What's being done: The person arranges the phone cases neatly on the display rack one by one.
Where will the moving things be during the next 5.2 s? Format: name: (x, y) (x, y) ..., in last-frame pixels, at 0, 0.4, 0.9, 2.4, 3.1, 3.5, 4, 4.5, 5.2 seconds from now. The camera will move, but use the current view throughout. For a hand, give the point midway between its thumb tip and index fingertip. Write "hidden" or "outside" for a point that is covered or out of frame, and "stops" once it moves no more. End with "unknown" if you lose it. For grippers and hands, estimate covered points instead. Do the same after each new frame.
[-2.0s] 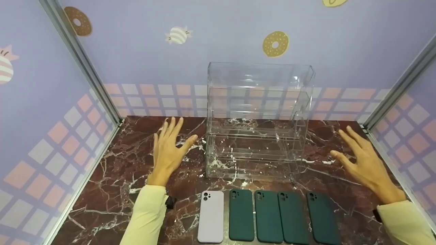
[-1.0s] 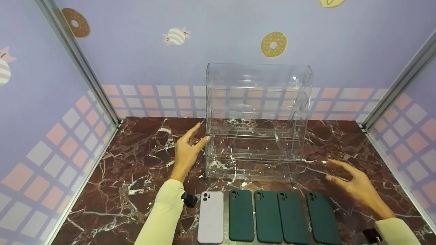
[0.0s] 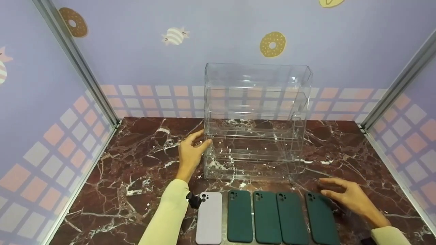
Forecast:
dark green phone case: (322, 218) (322, 218) (322, 219) (327, 206) (319, 175) (309, 154) (303, 126) (297, 99) (283, 64)
right hand: (317, 182) (316, 187) (316, 195) (324, 180) (327, 156) (320, 136) (314, 106) (307, 78) (294, 38)

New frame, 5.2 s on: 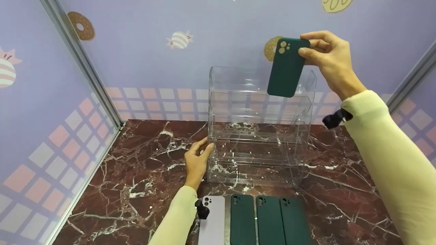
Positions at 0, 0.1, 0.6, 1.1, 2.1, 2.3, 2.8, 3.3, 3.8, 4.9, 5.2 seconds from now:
dark green phone case: (287, 67) (285, 64) (276, 54) (271, 54) (264, 64) stops
right hand: (298, 43) (295, 39) (286, 29) (279, 31) (269, 41) (269, 43) (273, 41) (287, 53) (299, 80) (307, 159) (304, 173)

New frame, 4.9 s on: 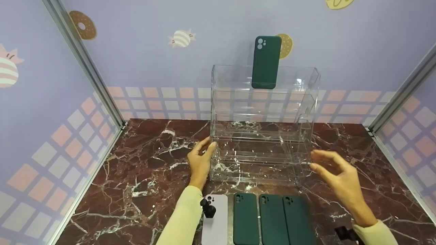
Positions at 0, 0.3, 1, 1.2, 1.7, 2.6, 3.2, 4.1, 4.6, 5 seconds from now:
dark green phone case: (298, 221) (298, 221) (298, 221) (298, 221) (298, 221) (300, 222) (302, 219) (303, 204) (301, 189) (298, 177)
right hand: (310, 157) (308, 171) (301, 189) (299, 193) (298, 200) (298, 203) (303, 195) (308, 182) (309, 170) (307, 161)

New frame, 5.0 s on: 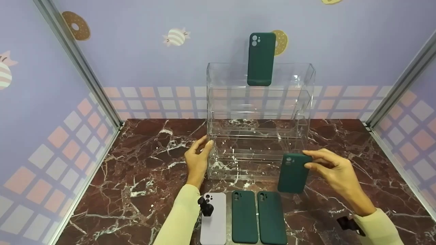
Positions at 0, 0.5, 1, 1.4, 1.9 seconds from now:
dark green phone case: (294, 174) (291, 161) (285, 142) (282, 121) (281, 94)
right hand: (304, 157) (300, 147) (297, 126) (297, 104) (296, 75)

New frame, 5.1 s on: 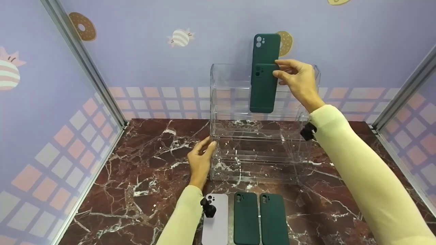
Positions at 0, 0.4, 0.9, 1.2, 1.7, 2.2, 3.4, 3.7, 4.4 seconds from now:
right hand: (271, 65) (279, 70) (280, 101) (277, 123) (276, 156) (277, 178) (272, 198) (272, 199) (273, 195)

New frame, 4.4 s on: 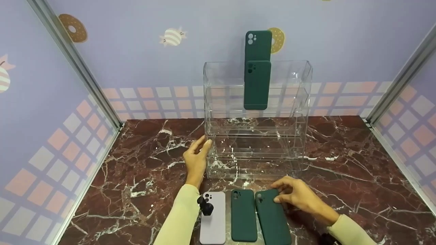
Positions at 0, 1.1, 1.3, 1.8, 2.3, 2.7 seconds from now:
dark green phone case: (273, 217) (272, 178) (272, 163) (270, 139) (265, 116) (264, 105)
right hand: (269, 190) (278, 159) (280, 145) (281, 121) (277, 98) (275, 86)

